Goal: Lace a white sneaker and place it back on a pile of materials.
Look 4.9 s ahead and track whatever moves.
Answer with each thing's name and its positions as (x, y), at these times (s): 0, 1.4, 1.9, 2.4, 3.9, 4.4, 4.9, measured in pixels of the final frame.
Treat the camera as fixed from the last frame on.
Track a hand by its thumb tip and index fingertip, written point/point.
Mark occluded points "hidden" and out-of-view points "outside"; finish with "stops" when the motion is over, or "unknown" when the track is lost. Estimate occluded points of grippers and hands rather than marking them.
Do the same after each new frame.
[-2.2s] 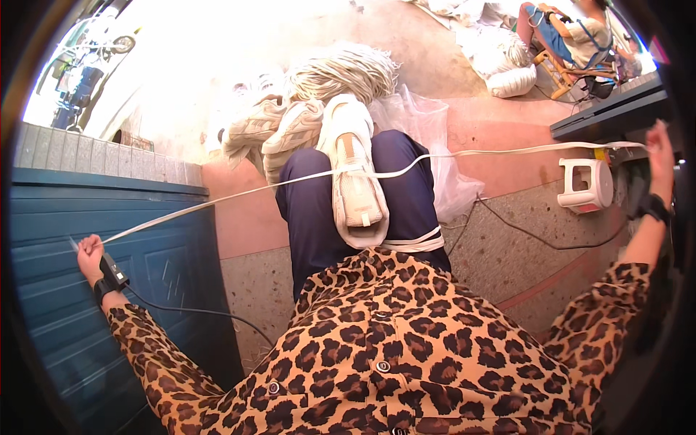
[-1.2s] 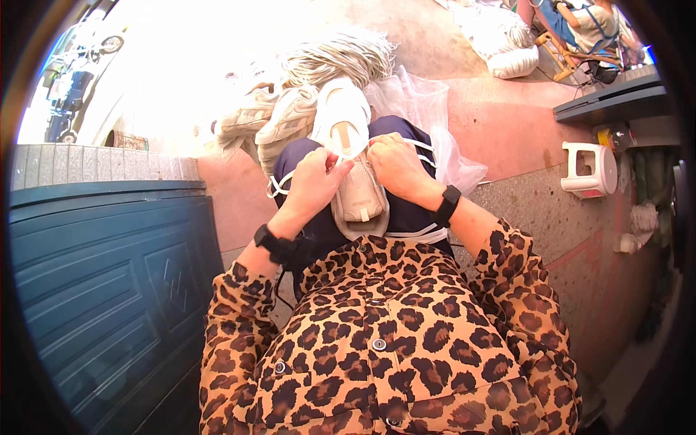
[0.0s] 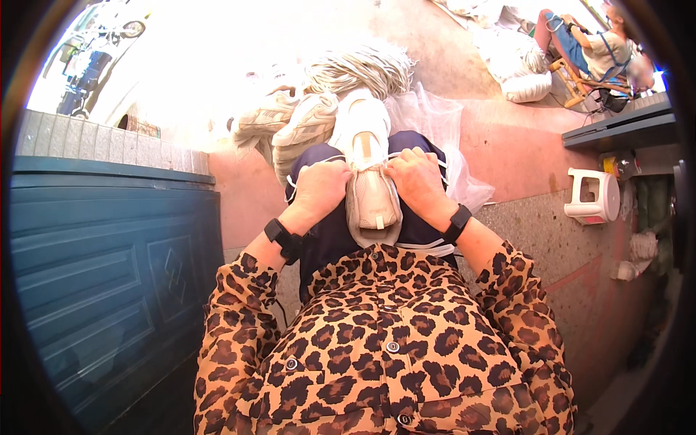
flat white shoelace: (369, 167) (374, 157) (426, 183) (369, 162) (381, 181) stops
left hand: (349, 176)/(346, 176) (365, 162)/(361, 150) (393, 155)/(389, 141) (345, 143)/(348, 133) (322, 162)/(323, 157) (372, 153)/(378, 160) (85, 183)/(86, 184)
right hand: (390, 171)/(394, 171) (386, 184)/(386, 179) (553, 105)/(551, 102) (666, 196)/(662, 190) (623, 96)/(610, 118) unknown

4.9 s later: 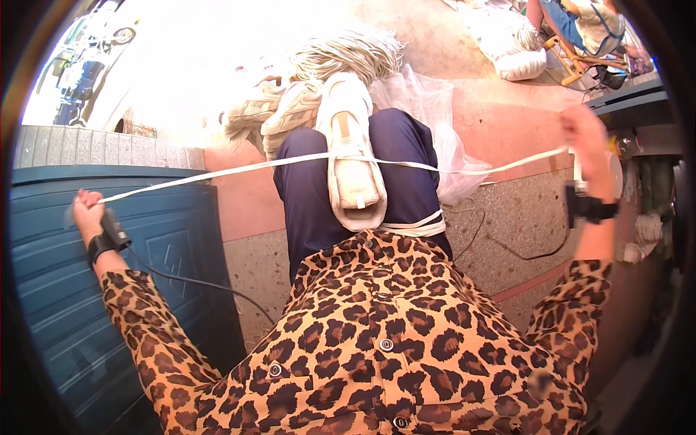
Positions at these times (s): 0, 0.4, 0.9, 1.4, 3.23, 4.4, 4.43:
left hand: (79, 190)/(80, 190) (282, 138)/(290, 133) (340, 151)/(332, 158) (315, 168)/(320, 166) (351, 151)/(347, 145) (325, 153)/(325, 146) (327, 153)/(326, 147)
right hand: (566, 110)/(564, 113) (385, 164)/(384, 162) (375, 163)/(372, 157) (372, 167)/(383, 163) (370, 174)/(367, 168) (496, 100)/(493, 109) (450, 120)/(447, 129)

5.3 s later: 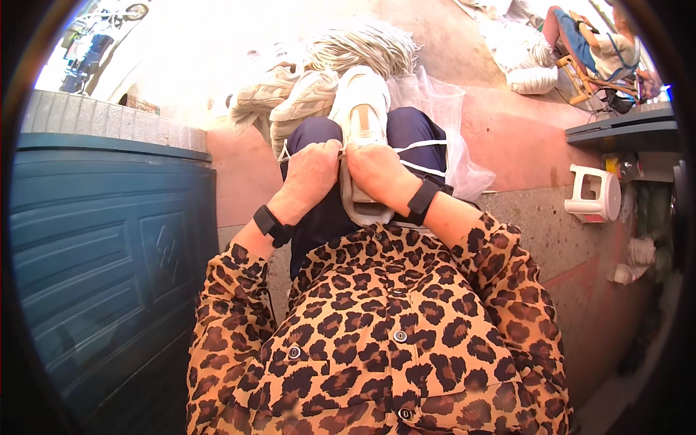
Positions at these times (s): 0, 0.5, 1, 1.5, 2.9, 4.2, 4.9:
flat white shoelace: (360, 142) (367, 146) (373, 149) (365, 154) stops
left hand: (334, 153)/(335, 148) (379, 138)/(382, 123) (132, 103)/(127, 114) (297, 149)/(301, 142) (337, 174)/(341, 179) (335, 162)/(334, 165) (342, 161)/(342, 166)

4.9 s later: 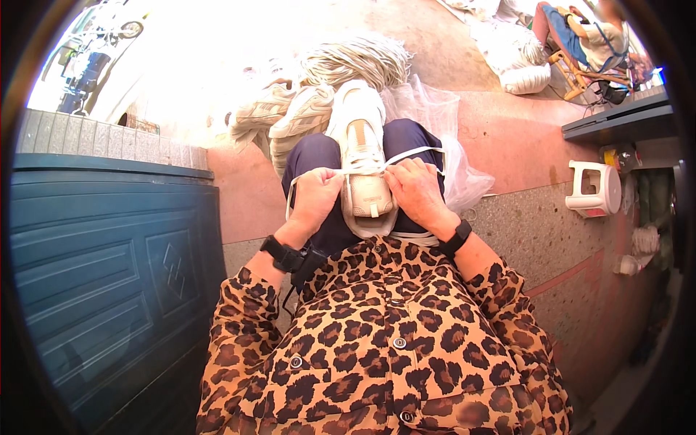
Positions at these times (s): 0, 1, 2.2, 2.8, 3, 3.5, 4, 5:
white sneaker upper: (364, 164) (360, 164) (362, 159) (359, 154) (357, 152) (366, 164) (371, 169) (363, 162)
flat white shoelace: (364, 166) (371, 169) (389, 165) (358, 161) (357, 158) (367, 163) (377, 172) (362, 168)
left hand: (340, 175)/(340, 179) (368, 182)/(361, 179) (346, 157)/(344, 155) (338, 177)/(337, 176) (334, 174)/(336, 170) (341, 168)/(342, 165) (352, 132)/(349, 167) (350, 176)/(354, 172)

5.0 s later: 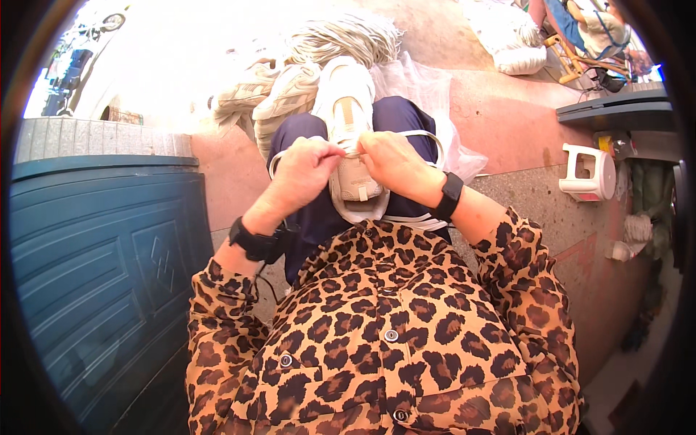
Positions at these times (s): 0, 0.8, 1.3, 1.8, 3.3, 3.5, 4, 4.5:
left hand: (338, 159)/(342, 154) (338, 163)/(331, 166) (334, 162)/(339, 150) (339, 167)/(339, 169) (346, 155)/(339, 161) (354, 163)/(349, 169) (350, 154)/(346, 164) (138, 158)/(138, 155)
right hand: (366, 155)/(365, 154) (366, 154)/(365, 141) (373, 130)/(364, 134) (382, 114)/(381, 134) (345, 110)/(341, 100) (378, 133)/(368, 116) (365, 153)/(359, 137) (565, 167)/(565, 161)

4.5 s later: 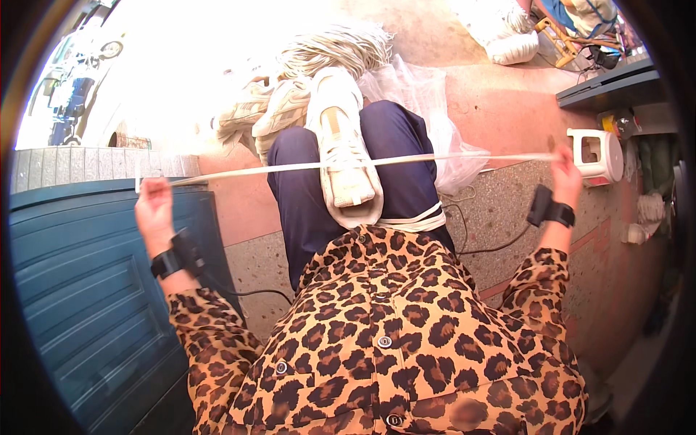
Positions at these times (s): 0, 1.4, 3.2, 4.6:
flat white shoelace: (345, 160) (343, 157) (367, 163) (351, 172)
left hand: (146, 182)/(146, 179) (318, 170)/(322, 172) (371, 150)/(374, 125) (315, 144)/(323, 127)
right hand: (567, 152)/(566, 146) (373, 153)/(375, 155) (372, 175)/(370, 171) (642, 78)/(627, 83)

